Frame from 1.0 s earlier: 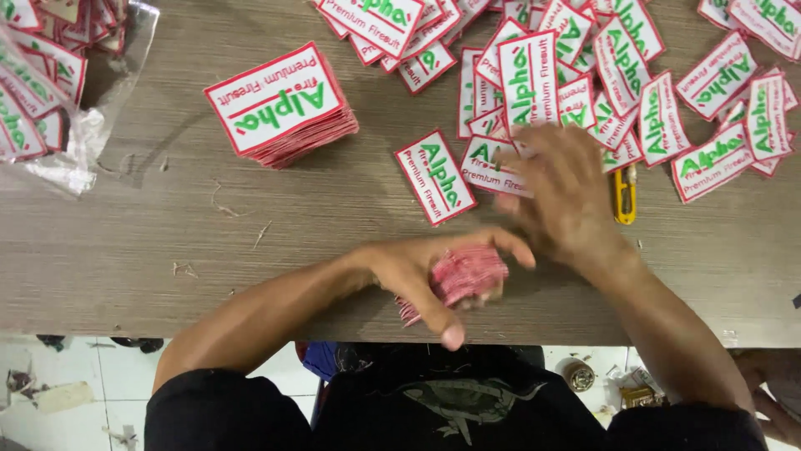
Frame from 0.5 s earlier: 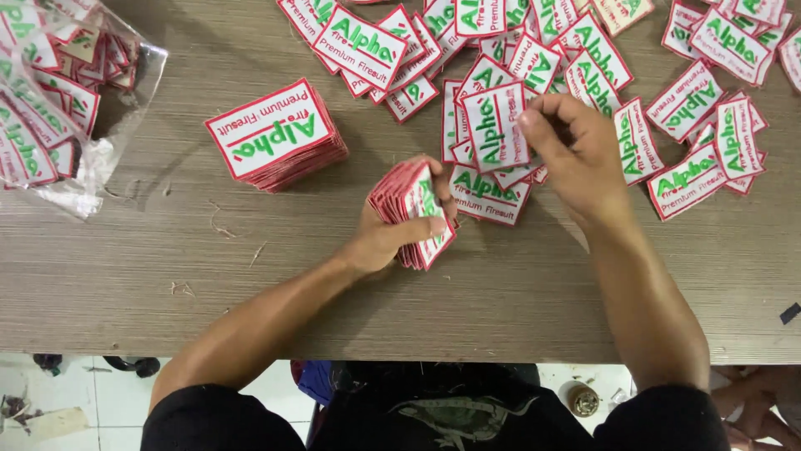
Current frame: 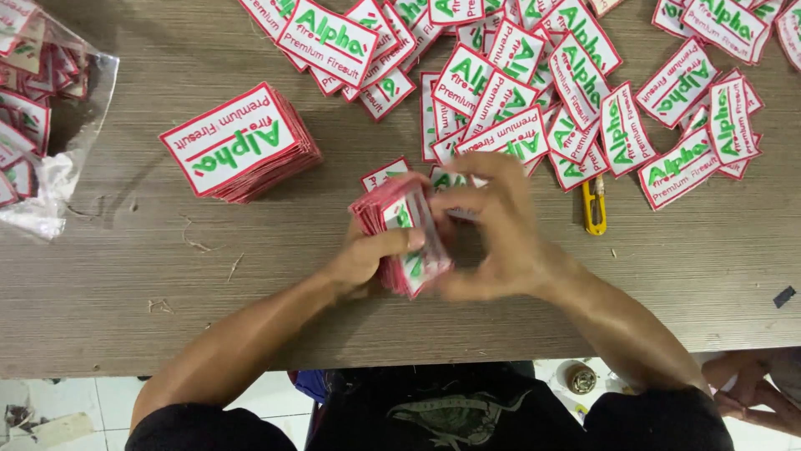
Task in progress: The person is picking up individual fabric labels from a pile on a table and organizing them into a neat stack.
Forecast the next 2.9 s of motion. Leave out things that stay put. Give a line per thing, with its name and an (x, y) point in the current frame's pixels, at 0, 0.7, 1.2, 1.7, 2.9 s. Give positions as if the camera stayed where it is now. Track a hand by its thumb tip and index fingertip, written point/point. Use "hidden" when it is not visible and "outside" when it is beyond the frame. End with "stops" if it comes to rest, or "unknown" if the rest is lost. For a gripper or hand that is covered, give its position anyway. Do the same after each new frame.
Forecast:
hand-sized bundle of red-edged Alpha labels: (400, 234) (394, 232) (375, 215) (374, 215) (255, 268)
red-edged white Alpha label: (417, 234) (411, 238) (388, 218) (386, 218) (290, 258)
red-edged white Alpha label: (506, 142) (507, 154) (479, 191) (466, 200) (391, 196)
left hand: (428, 244)/(432, 196) (412, 247)/(426, 189) (382, 234)/(394, 169) (388, 236)/(390, 165) (310, 257)/(234, 216)
right hand: (425, 259)/(436, 202) (501, 152)/(513, 117) (487, 187)/(485, 164) (468, 200)/(467, 169) (379, 213)/(384, 169)

